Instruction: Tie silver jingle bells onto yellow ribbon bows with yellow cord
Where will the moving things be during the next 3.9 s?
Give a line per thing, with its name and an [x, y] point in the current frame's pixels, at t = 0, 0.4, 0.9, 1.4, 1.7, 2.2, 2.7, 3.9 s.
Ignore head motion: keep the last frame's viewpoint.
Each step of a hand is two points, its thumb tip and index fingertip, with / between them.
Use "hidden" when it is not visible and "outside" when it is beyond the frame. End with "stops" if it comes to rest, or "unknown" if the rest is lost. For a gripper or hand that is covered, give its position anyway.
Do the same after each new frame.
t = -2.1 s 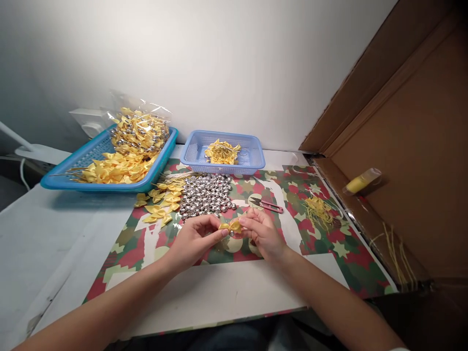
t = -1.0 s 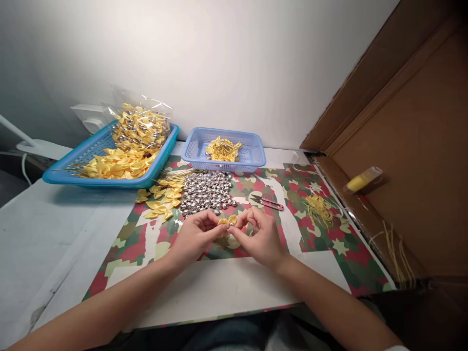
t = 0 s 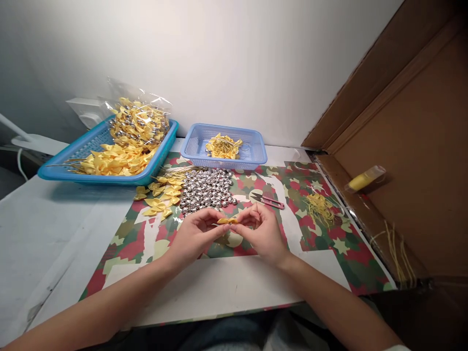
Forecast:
yellow ribbon bow with silver bell: [227, 221] [222, 227] [231, 241] [239, 239] [243, 238] [242, 241] [236, 243] [228, 244]
yellow cord with needle: [257, 211] [242, 220] [280, 175] [278, 182] [286, 177] [280, 176] [275, 182] hidden
left hand: [233, 225]/[226, 225] [222, 228]/[226, 232] [225, 263]/[232, 250] [240, 267]/[256, 247] [236, 272]/[251, 240] [239, 275]/[245, 241] [235, 263]/[240, 243] [227, 228]/[229, 238]
right hand: [229, 227]/[253, 224] [261, 198]/[270, 208] [335, 85]/[347, 106] [307, 93]/[302, 112] [330, 91]/[331, 113] [314, 109]/[308, 101] [304, 113]/[304, 109] unknown

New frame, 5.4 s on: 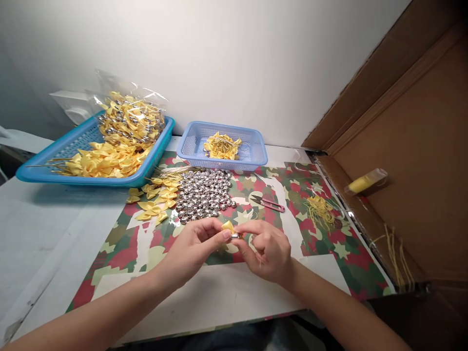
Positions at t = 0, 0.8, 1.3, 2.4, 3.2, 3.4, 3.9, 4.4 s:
yellow ribbon bow with silver bell: [230, 230] [225, 232] [226, 228] [227, 229] [214, 245] [216, 245] [227, 242] [232, 243]
left hand: [237, 232]/[228, 243] [230, 232]/[221, 242] [228, 227]/[224, 234] [226, 231]/[221, 233] [221, 231]/[222, 238] [223, 232]/[224, 241] [231, 248]/[238, 228] [236, 243]/[236, 223]
right hand: [238, 242]/[255, 258] [232, 241]/[243, 252] [234, 224]/[254, 222] [230, 236]/[251, 234] [259, 221]/[275, 222] [259, 219]/[276, 220] [233, 238]/[256, 234] [233, 232]/[253, 228]

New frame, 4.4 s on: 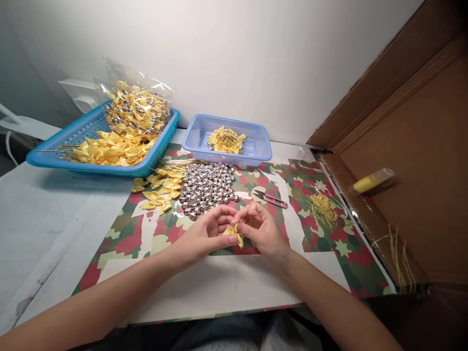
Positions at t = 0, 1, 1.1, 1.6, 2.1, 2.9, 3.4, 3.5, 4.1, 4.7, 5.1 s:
yellow ribbon bow with silver bell: [234, 234] [230, 232] [229, 230] [227, 238] [225, 237] [226, 241] [228, 247] [228, 244] [228, 243] [231, 231] [230, 226]
left hand: [238, 234]/[238, 216] [226, 228]/[221, 230] [226, 228]/[220, 228] [224, 236]/[222, 238] [221, 235]/[220, 238] [223, 237]/[220, 241] [229, 239]/[218, 246] [231, 236]/[218, 244] [228, 232]/[218, 240] [234, 233]/[228, 223] [230, 224]/[228, 221]
right hand: [235, 223]/[255, 221] [239, 225]/[259, 221] [240, 225]/[260, 223] [238, 230]/[242, 239] [232, 235]/[234, 239] [233, 236]/[237, 241] [231, 242]/[242, 248] [232, 240]/[242, 246] [234, 243]/[242, 244] [236, 232]/[242, 236] [235, 228]/[239, 235]

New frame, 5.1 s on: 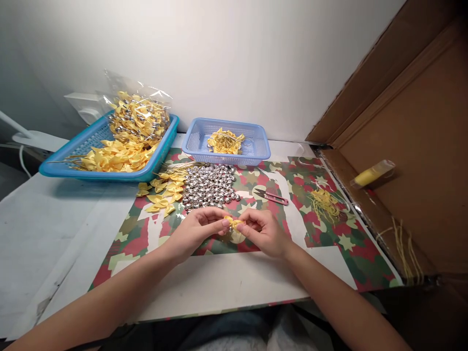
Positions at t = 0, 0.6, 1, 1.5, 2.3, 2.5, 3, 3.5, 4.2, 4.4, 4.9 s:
yellow ribbon bow with silver bell: [232, 224] [231, 223] [231, 217] [231, 217] [231, 219] [230, 217] [232, 219] [225, 226] [237, 245] stops
yellow cord with needle: hidden hidden hidden hidden hidden hidden hidden [257, 214] [270, 191] [274, 189] [274, 187]
left hand: [232, 222]/[230, 220] [233, 220]/[228, 227] [234, 218]/[228, 228] [232, 219]/[230, 225] [232, 221]/[228, 231] [233, 219]/[228, 229] [230, 216]/[223, 231] [228, 228]/[224, 231] [220, 261]/[236, 250] [225, 262]/[244, 250] [226, 258]/[241, 249]
right hand: [236, 226]/[241, 233] [237, 223]/[242, 231] [229, 231]/[238, 230] [233, 221]/[238, 230] [235, 220]/[240, 228] [234, 220]/[238, 229] [240, 215]/[242, 218] [292, 174]/[289, 182] [300, 134]/[298, 131] [296, 146]/[296, 142] [240, 233]/[242, 236]

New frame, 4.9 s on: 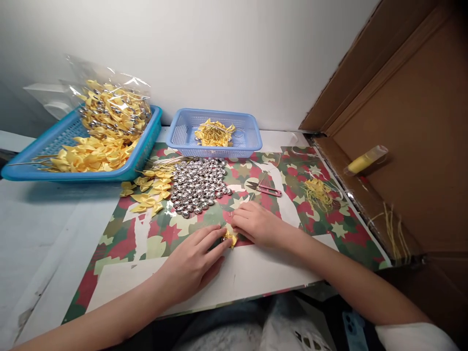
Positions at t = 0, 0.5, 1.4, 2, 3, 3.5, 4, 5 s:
yellow ribbon bow with silver bell: [230, 237] [232, 239] [233, 240] [225, 218] [222, 214] [226, 218] [226, 214] [223, 214]
yellow cord with needle: [266, 179] [268, 177] [269, 174] [270, 168] [269, 176] stops
left hand: [218, 254]/[234, 243] [225, 256]/[237, 240] [231, 243]/[232, 243] [222, 208]/[225, 217] [220, 211]/[223, 219] [225, 215]/[220, 222] [226, 214]/[219, 218] [225, 215]/[218, 218]
right hand: [233, 227]/[235, 231] [233, 219]/[251, 225] [231, 215]/[246, 220] [237, 189]/[238, 189] [223, 220]/[231, 225] [232, 217]/[239, 221] [227, 219]/[235, 221] [226, 220]/[229, 219]

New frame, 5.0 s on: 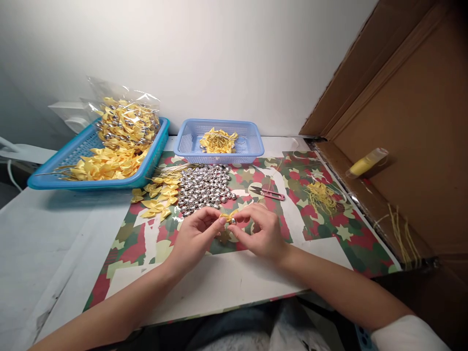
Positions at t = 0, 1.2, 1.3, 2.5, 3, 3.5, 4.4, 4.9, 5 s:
yellow ribbon bow with silver bell: [229, 217] [228, 219] [229, 220] [233, 226] [232, 226] [232, 222] [228, 226] [227, 235] hidden
yellow cord with needle: [271, 180] [270, 181] [270, 181] [269, 182] [267, 181] [268, 182] [267, 185] [241, 210] [249, 199]
left hand: [231, 218]/[224, 222] [226, 217]/[218, 217] [225, 220]/[223, 221] [228, 232]/[230, 228] [226, 230]/[230, 224] [225, 228]/[229, 221] [228, 222]/[223, 216] [225, 236]/[227, 240] [229, 245]/[233, 257]
right hand: [232, 224]/[235, 223] [228, 226]/[234, 226] [227, 227]/[234, 226] [233, 234]/[230, 234] [228, 239]/[233, 236] [229, 239]/[239, 232] [237, 204]/[232, 226] [246, 193]/[239, 203] [251, 178]/[246, 185]

